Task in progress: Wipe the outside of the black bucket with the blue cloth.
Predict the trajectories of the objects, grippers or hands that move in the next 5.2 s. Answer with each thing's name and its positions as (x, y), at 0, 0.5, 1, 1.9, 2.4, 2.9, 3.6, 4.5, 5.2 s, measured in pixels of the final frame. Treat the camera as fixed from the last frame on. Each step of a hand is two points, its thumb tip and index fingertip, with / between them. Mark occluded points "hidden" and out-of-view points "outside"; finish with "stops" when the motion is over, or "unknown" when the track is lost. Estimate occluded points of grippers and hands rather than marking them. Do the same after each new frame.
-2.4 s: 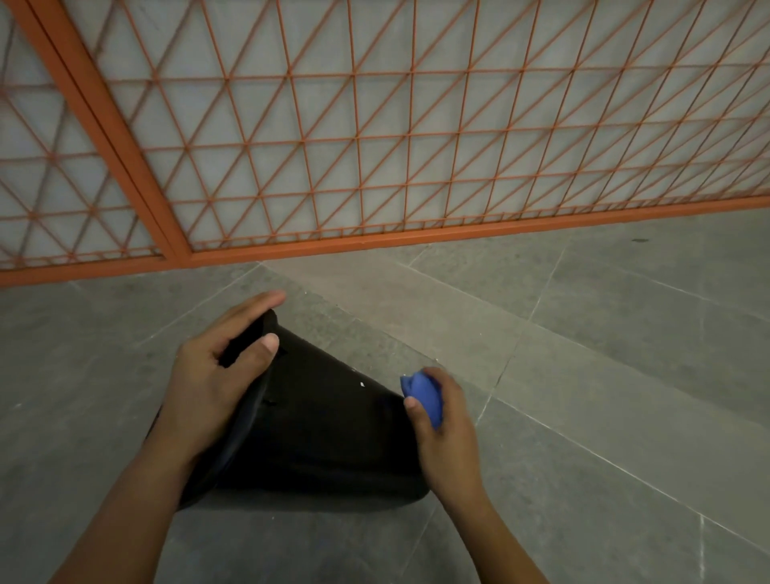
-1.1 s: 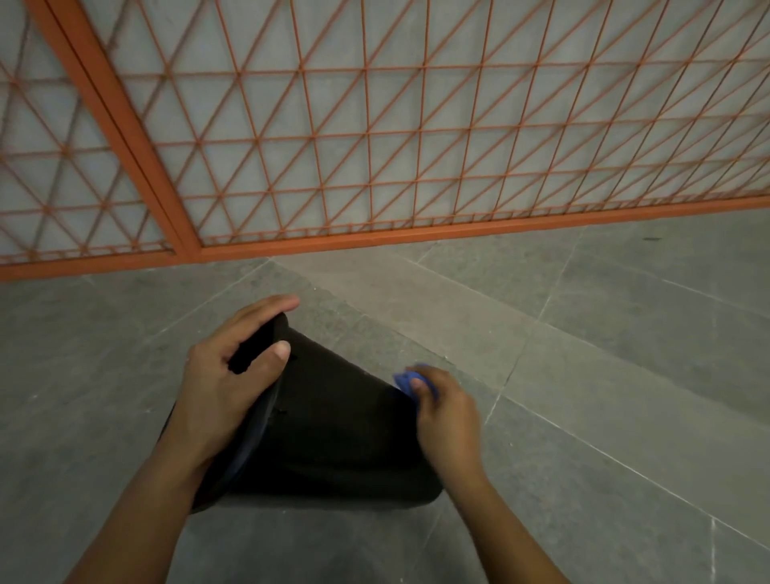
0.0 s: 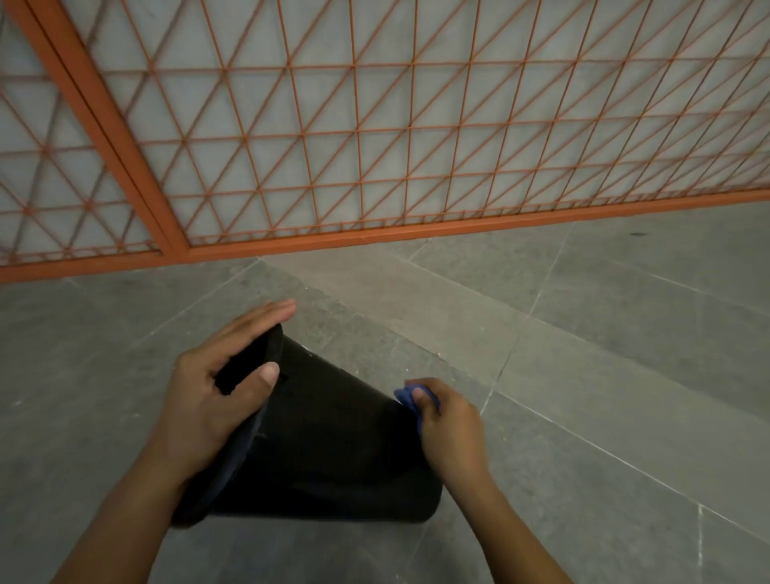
black bucket: (313, 440) (316, 448) (312, 454) (302, 443) (309, 440) (315, 471) (292, 464) (271, 463) (276, 465)
blue cloth: (411, 397) (419, 405) (360, 364) (342, 359) (424, 399) (432, 482) (381, 500) (332, 437) (353, 439)
left hand: (287, 360)/(301, 303) (299, 368)/(318, 304) (324, 380)/(326, 296) (323, 362)/(322, 292) (294, 358)/(296, 297) (360, 383)/(359, 369) (303, 341)/(271, 290) (296, 342)/(283, 293) (308, 343)/(294, 291)
right hand: (412, 386)/(399, 384) (418, 400)/(406, 394) (348, 357)/(331, 338) (323, 353)/(319, 318) (429, 386)/(416, 388) (443, 448)/(419, 451) (367, 495)/(374, 450) (338, 425)/(326, 390) (358, 423)/(346, 392)

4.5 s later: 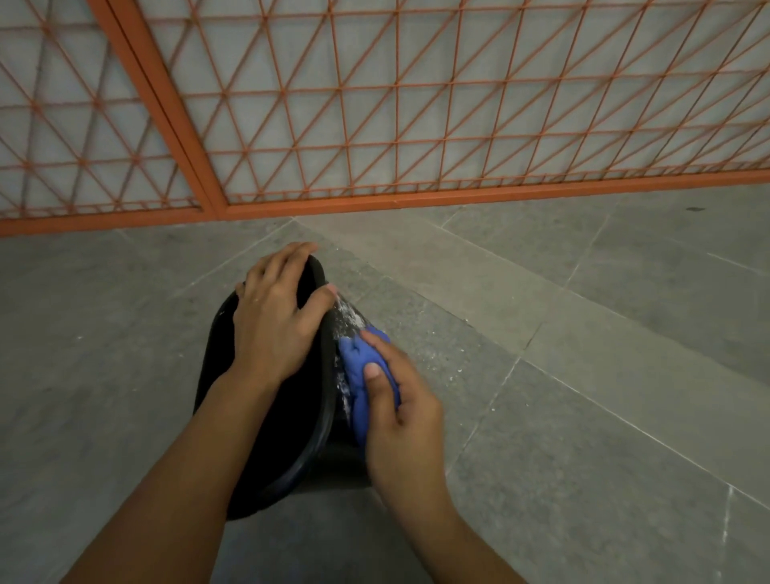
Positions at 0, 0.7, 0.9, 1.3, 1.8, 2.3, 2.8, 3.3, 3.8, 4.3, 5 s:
black bucket: (303, 397) (308, 400) (313, 396) (307, 400) (310, 399) (327, 405) (330, 399) (335, 405) (328, 395) (318, 390) (333, 392)
blue cloth: (362, 376) (381, 381) (368, 393) (365, 370) (368, 402) (391, 389) (387, 368) (395, 370) (386, 360) (383, 420) (416, 423)
left hand: (330, 286)/(318, 241) (342, 287)/(329, 239) (352, 287)/(340, 238) (338, 284)/(327, 240) (343, 289)/(332, 244) (367, 282)/(344, 232) (358, 280)/(342, 245) (367, 280)/(348, 234) (359, 277)/(343, 231) (346, 289)/(335, 240) (368, 286)/(355, 241)
right hand: (369, 365)/(358, 333) (387, 366)/(376, 337) (372, 375)/(363, 339) (378, 356)/(363, 326) (375, 393)/(358, 358) (376, 389)/(374, 344) (381, 367)/(371, 329) (391, 370)/(384, 333) (380, 356)/(369, 322) (373, 416)/(376, 373) (408, 418)/(408, 385)

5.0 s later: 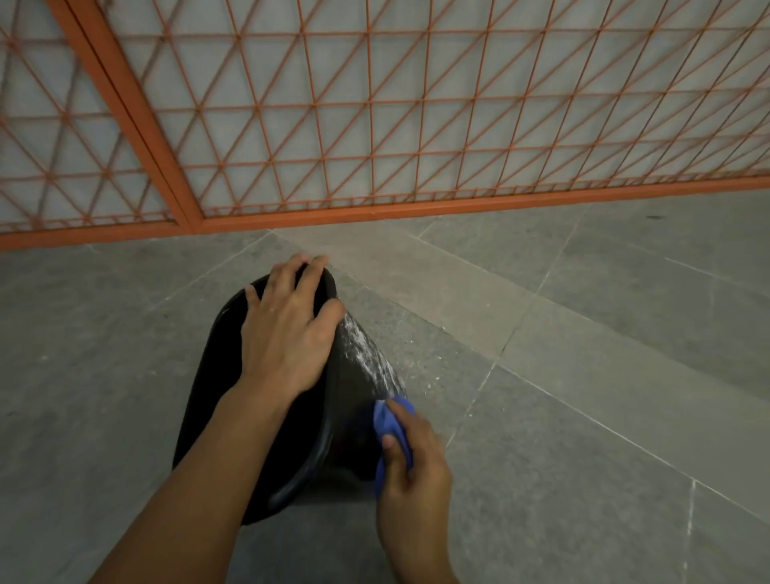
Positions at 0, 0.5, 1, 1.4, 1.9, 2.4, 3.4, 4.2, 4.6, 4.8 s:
black bucket: (307, 403) (297, 404) (300, 405) (298, 404) (299, 406) (296, 403) (292, 406) (296, 408) (302, 405) (304, 404)
blue cloth: (390, 431) (379, 394) (393, 418) (382, 423) (379, 417) (392, 403) (397, 400) (408, 404) (411, 404) (397, 437)
left hand: (340, 297)/(328, 253) (319, 296)/(311, 255) (320, 303)/(312, 254) (320, 302)/(311, 251) (322, 298)/(319, 262) (312, 296)/(306, 255) (305, 298)/(299, 256) (309, 299)/(302, 256) (315, 299)/(309, 256) (325, 302)/(323, 257)
right hand: (382, 426)/(381, 394) (379, 397)/(368, 370) (390, 417)/(387, 392) (376, 421)/(371, 394) (376, 418)/(372, 388) (390, 405)/(384, 382) (397, 401)/(389, 382) (408, 404)/(406, 382) (411, 402)/(405, 386) (395, 430)/(391, 405)

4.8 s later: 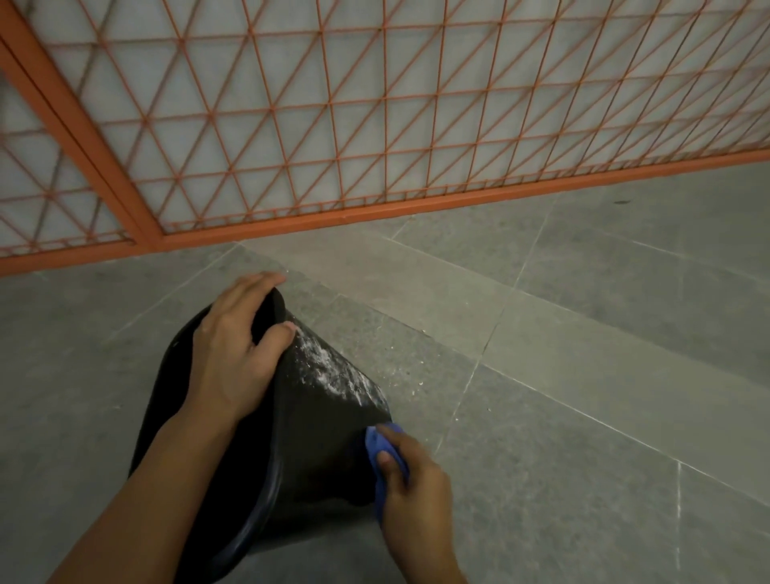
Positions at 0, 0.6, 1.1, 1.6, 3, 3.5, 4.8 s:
black bucket: (274, 436) (268, 440) (256, 442) (243, 444) (277, 443) (268, 444) (271, 445)
blue cloth: (381, 455) (339, 414) (340, 428) (303, 400) (322, 336) (310, 372) (315, 409)
left hand: (289, 323)/(286, 273) (285, 321)/(280, 275) (270, 323)/(267, 274) (264, 324)/(265, 278) (274, 303)/(273, 267) (275, 305)/(277, 270) (287, 302)/(289, 266)
right hand: (379, 447)/(372, 421) (317, 425)/(324, 368) (318, 434)/(346, 369) (296, 394)/(301, 357) (323, 328)/(322, 310) (310, 360)/(305, 340) (305, 395)/(313, 346)

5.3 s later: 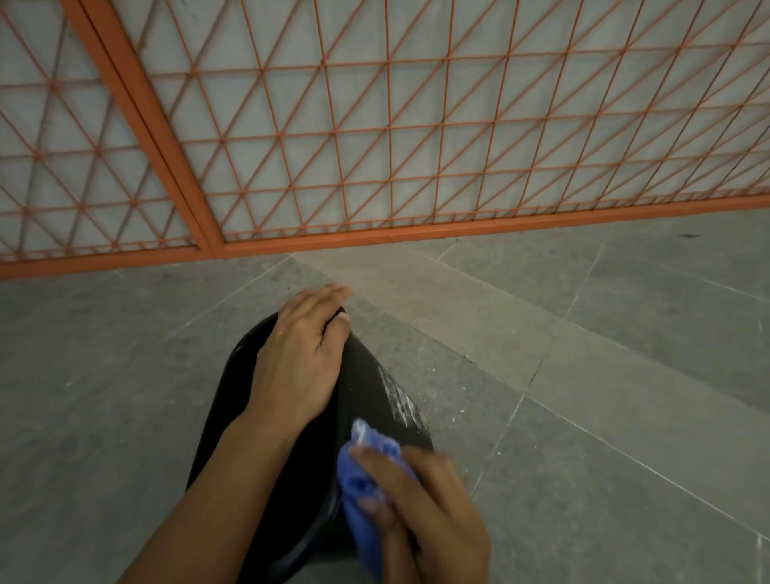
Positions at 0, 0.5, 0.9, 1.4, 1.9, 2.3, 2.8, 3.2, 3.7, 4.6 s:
blue cloth: (366, 479) (389, 385) (395, 405) (393, 390) (404, 421) (413, 449) (425, 405) (426, 420) (404, 479) (441, 479)
left hand: (341, 314)/(351, 282) (331, 320)/(323, 280) (336, 324)/(329, 282) (321, 319)/(316, 283) (324, 319)/(322, 284) (327, 319)/(330, 282) (349, 320)/(349, 284) (331, 318)/(337, 284) (316, 320)/(325, 287) (315, 321)/(323, 287)
right hand: (364, 468)/(345, 440) (385, 375)/(389, 351) (391, 400)/(390, 371) (398, 393)/(394, 371) (404, 417)/(403, 389) (406, 439)/(415, 411) (422, 404)/(427, 385) (426, 418)/(427, 396) (396, 467)/(394, 432) (441, 468)/(443, 444)

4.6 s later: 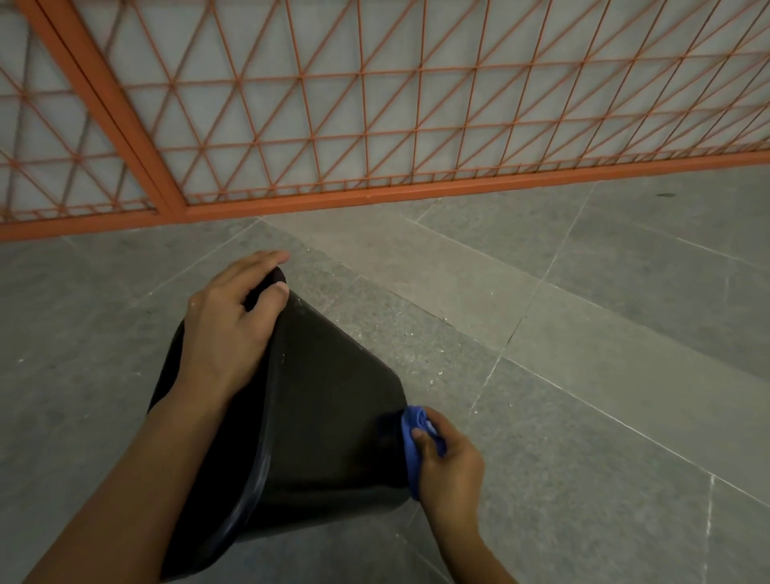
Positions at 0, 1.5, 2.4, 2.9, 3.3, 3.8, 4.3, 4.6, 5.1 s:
black bucket: (286, 421) (285, 409) (285, 418) (287, 440) (295, 438) (289, 443) (285, 436) (291, 439) (287, 443)
blue cloth: (417, 440) (346, 340) (366, 334) (391, 398) (352, 336) (326, 305) (363, 348) (347, 311) (369, 349)
left hand: (277, 282)/(288, 246) (321, 265)/(325, 238) (294, 283)/(294, 252) (309, 300)/(298, 257) (295, 287)/(291, 255) (284, 283)/(278, 254) (285, 279)/(276, 250) (311, 281)/(302, 250) (302, 277)/(297, 250)
right hand: (418, 429)/(420, 406) (334, 333)/(323, 303) (362, 323)/(374, 292) (390, 384)/(398, 362) (345, 321)/(337, 299) (326, 300)/(319, 284) (362, 336)/(359, 323) (343, 305)/(337, 288) (371, 339)/(369, 326)

